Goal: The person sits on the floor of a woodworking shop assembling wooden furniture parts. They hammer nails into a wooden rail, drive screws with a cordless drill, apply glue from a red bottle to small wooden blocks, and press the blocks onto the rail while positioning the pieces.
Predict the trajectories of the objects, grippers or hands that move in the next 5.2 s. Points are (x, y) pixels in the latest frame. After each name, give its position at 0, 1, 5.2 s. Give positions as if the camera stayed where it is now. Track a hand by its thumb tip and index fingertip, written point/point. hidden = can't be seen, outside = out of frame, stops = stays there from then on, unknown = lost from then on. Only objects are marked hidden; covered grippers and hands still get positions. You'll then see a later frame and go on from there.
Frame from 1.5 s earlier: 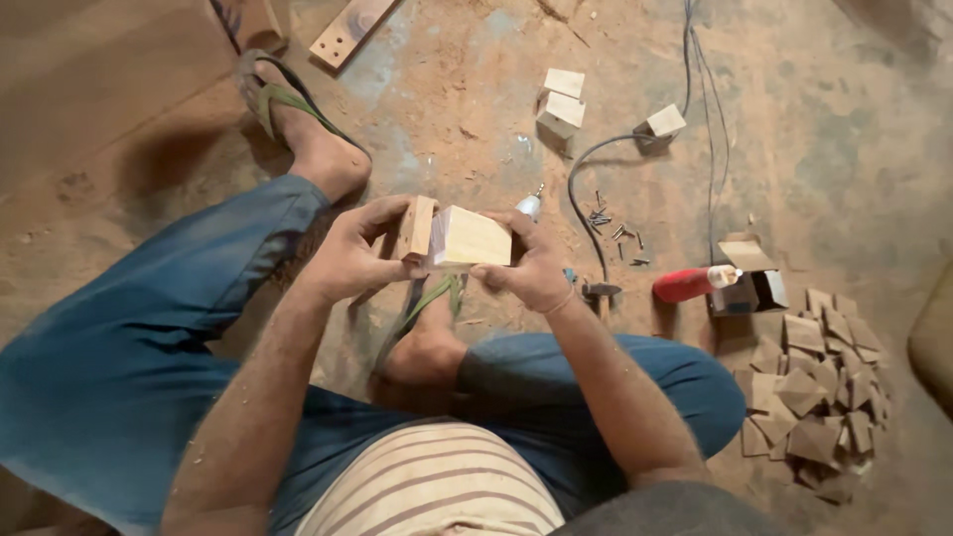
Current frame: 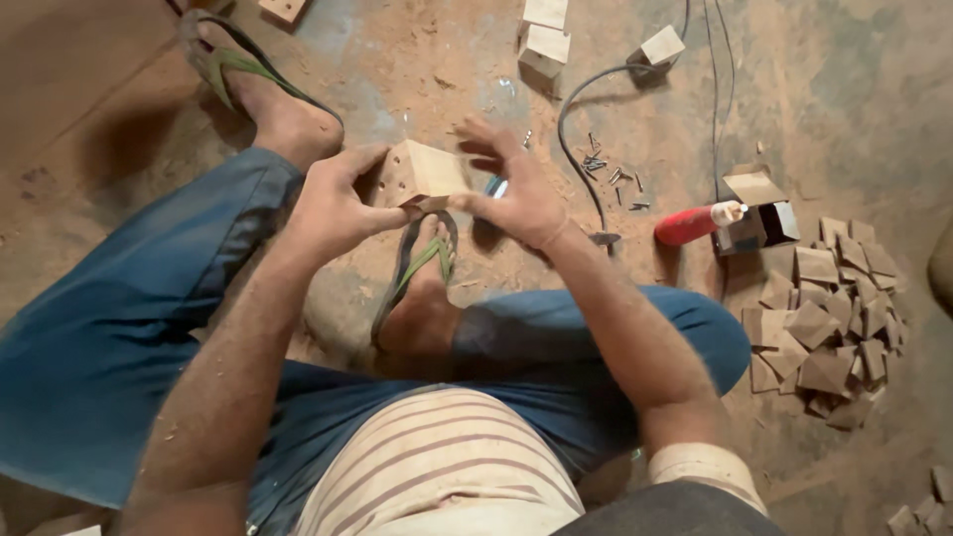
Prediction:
wooden rail with drilled holes: (365, 201) (349, 196) (378, 263)
angled wooden block: (433, 174) (446, 145) (469, 227)
left hand: (410, 216)/(397, 159) (443, 164)/(420, 132) (438, 185)/(424, 122)
right hand: (459, 202)/(469, 131) (537, 188)/(536, 166) unknown

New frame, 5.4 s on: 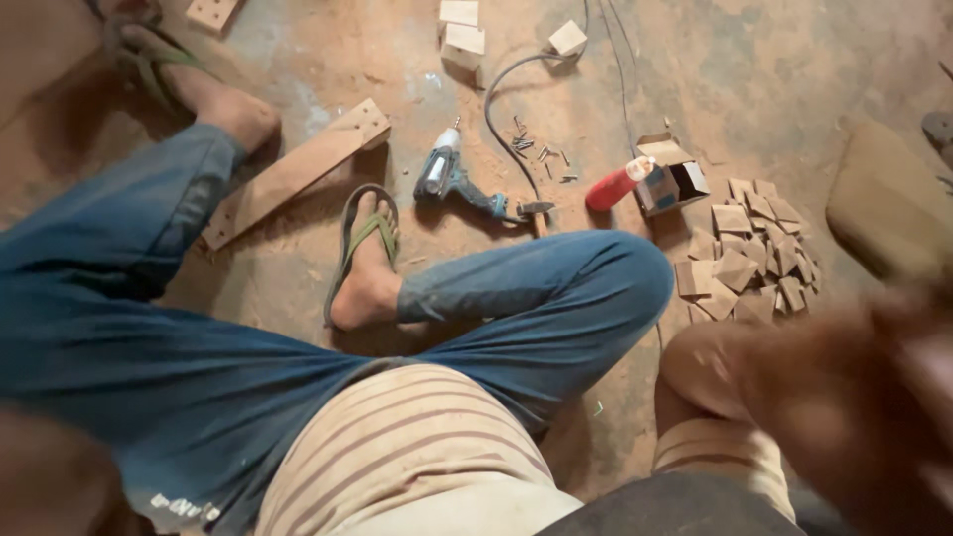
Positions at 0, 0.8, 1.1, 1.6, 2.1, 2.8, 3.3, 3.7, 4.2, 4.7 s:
wooden rail with drilled holes: (295, 171) (267, 198) (253, 213) (234, 223) stops
angled wooden block: (378, 134) (362, 153) (350, 169) (331, 188) (323, 203) (327, 202) (333, 189) (335, 183) stops
left hand: (341, 73)/(316, 5) (364, 167)/(338, 125) (347, 181)/(323, 146) (316, 209)/(299, 163) (315, 214)/(300, 168) (318, 214)/(304, 165) (324, 206)/(309, 163) stops

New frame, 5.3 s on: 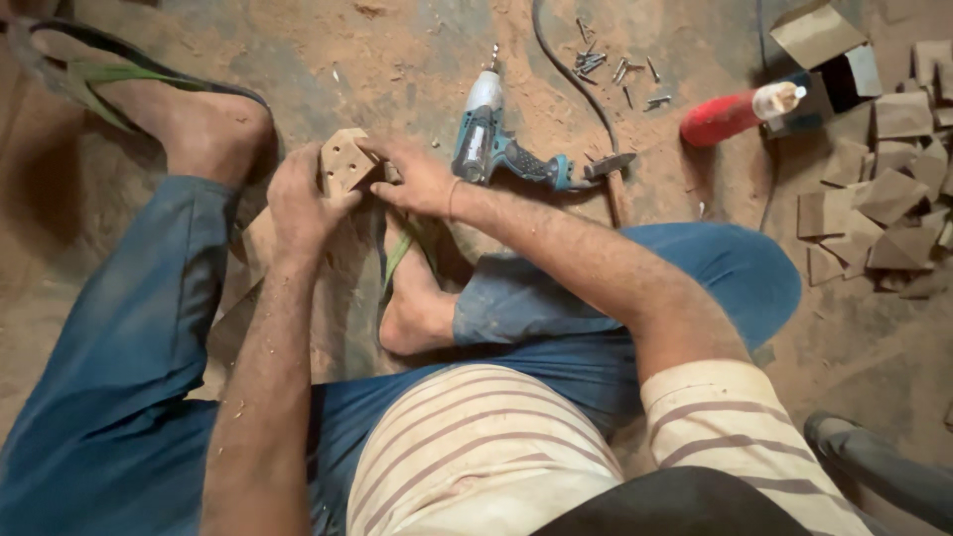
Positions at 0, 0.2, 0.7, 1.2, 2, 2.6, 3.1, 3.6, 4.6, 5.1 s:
wooden rail with drilled holes: (265, 231) (267, 233) (262, 223) (321, 183) (267, 231) (288, 216) (285, 220) (282, 224) (284, 214) (283, 215)
blue and silver power drill: (485, 140) (485, 140) (485, 140) (485, 140) (485, 140) (485, 140) (494, 119) (494, 122) (383, 118) (379, 114)
metal screw: hidden hidden hidden hidden (537, 65) (439, 109) (356, 146) (357, 151) (371, 132) (368, 139)
left hand: (355, 194)/(322, 146) (356, 192)/(321, 144) (357, 190)/(324, 167) (350, 203)/(321, 176) (363, 176)/(314, 136) (401, 183)/(403, 179) (354, 152)/(346, 141) (360, 159)/(353, 152) (373, 143)/(364, 135) (373, 139)/(365, 132)
right hand: (379, 185)/(362, 142) (422, 154)/(410, 137) (599, 71)/(609, 59) (609, 73)/(609, 69) (534, 77)/(541, 64) (450, 200)/(456, 185) (521, 155)/(522, 106) (517, 157)/(521, 108) (436, 158)/(433, 124) (428, 154)/(421, 114)

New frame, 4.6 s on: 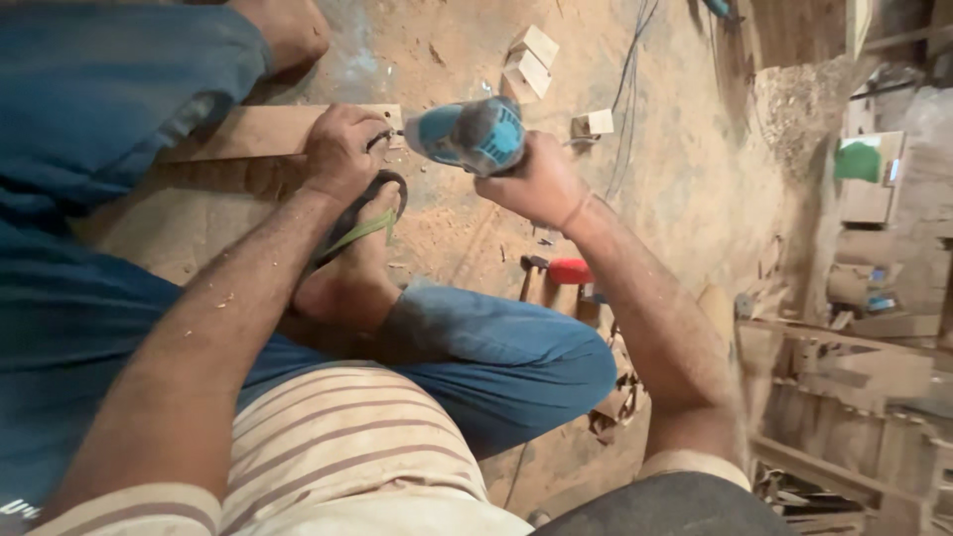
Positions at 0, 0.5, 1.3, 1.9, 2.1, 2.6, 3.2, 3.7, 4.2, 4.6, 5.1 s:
wooden rail with drilled holes: (276, 132) (277, 133) (274, 132) (267, 134) (255, 134) (226, 136) (216, 132) (203, 115) hidden hidden hidden
blue and silver power drill: (468, 136) (453, 131) (426, 114) (417, 113) (397, 113) (375, 116) (379, 114) (377, 114) (374, 120) stops
left hand: (385, 142)/(385, 131) (390, 139)/(390, 130) (388, 135)/(388, 130) (385, 149)/(378, 120) (371, 161)/(349, 110) (365, 167)/(354, 118) (368, 164)/(365, 118) (367, 156)/(373, 114) (369, 153)/(382, 118) (373, 153)/(390, 123) (376, 152)/(401, 129)
right hand: (483, 183)/(486, 163) (469, 177)/(472, 152) (449, 161)/(464, 144) (440, 161)/(449, 148) (426, 162)/(432, 148) (394, 165)/(396, 143) (391, 164)/(400, 143) (384, 163)/(394, 139) (393, 165)/(389, 144) stops

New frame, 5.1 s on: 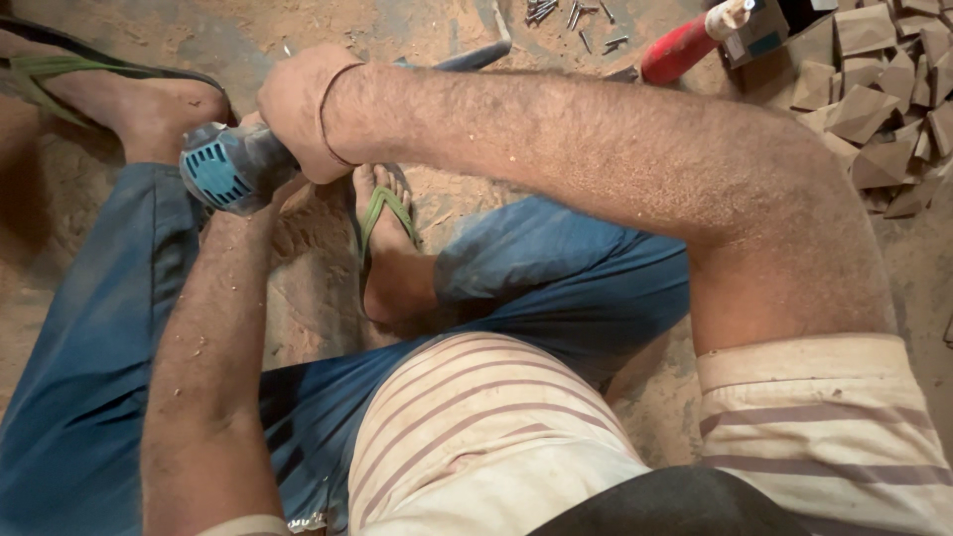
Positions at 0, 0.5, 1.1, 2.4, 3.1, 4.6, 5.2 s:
wooden rail with drilled holes: hidden hidden (226, 228) (225, 236) (232, 237) (241, 222) (243, 220)
blue and silver power drill: (238, 167) (237, 165) (246, 165) (240, 166) (248, 165) (274, 162) (266, 155)
left hand: (341, 132)/(340, 90) (333, 132)/(323, 91) (321, 140)/(303, 105) (331, 144)/(311, 111) (339, 145)/(319, 113) (347, 137)/(322, 105) (351, 141)/(327, 109)
right hand: (325, 159)/(303, 141) (329, 163)/(315, 139) (328, 161)/(300, 141) (329, 163)/(323, 139) (334, 168)/(327, 137) (357, 153)/(348, 134) (350, 150)/(347, 130)

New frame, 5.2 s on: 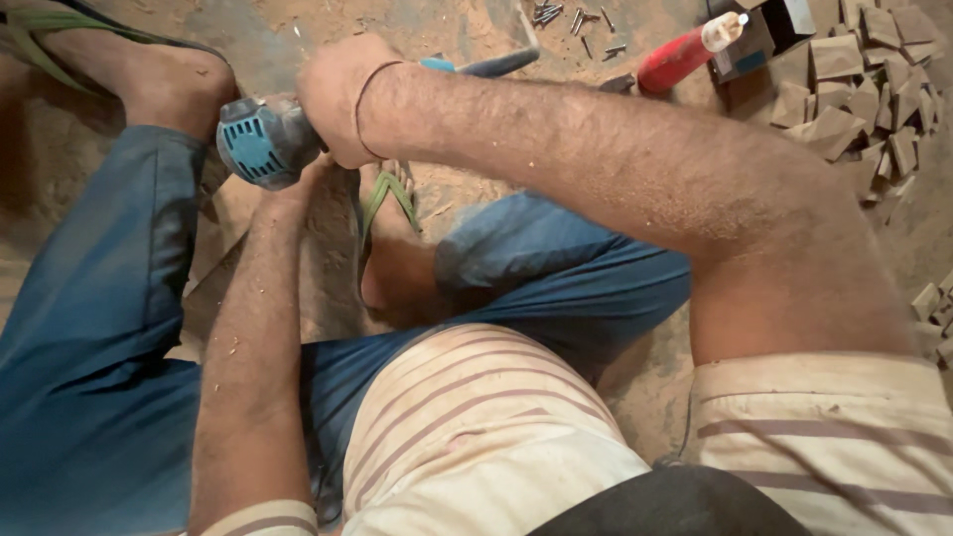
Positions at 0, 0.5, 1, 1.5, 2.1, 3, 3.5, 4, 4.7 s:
wooden rail with drilled holes: (235, 205) (236, 203) (246, 194) (256, 200) (255, 196) (273, 137) (304, 169) (345, 228) (385, 302)
angled wooden block: hidden hidden hidden (334, 94) (336, 90) (347, 76) (374, 61) (415, 132) (480, 199)
blue and silver power drill: (271, 140) (273, 137) (288, 131) (307, 141) (317, 133) (443, 91) (454, 147) (454, 147) hidden
left hand: (352, 134)/(329, 100) (355, 137)/(335, 101) (349, 118)/(322, 84) (351, 118)/(321, 91) (352, 107)/(317, 85) (334, 122)/(290, 72) (341, 121)/(319, 48) (386, 173)/(372, 120) (446, 239)/(423, 166)
right hand: (355, 142)/(353, 122) (351, 139)/(348, 113) (371, 135)/(364, 112) (391, 135)/(385, 116) (390, 136)/(388, 111) (468, 118)/(461, 78) (405, 113)/(396, 16) (416, 198)/(388, 145) (466, 264)/(489, 162)

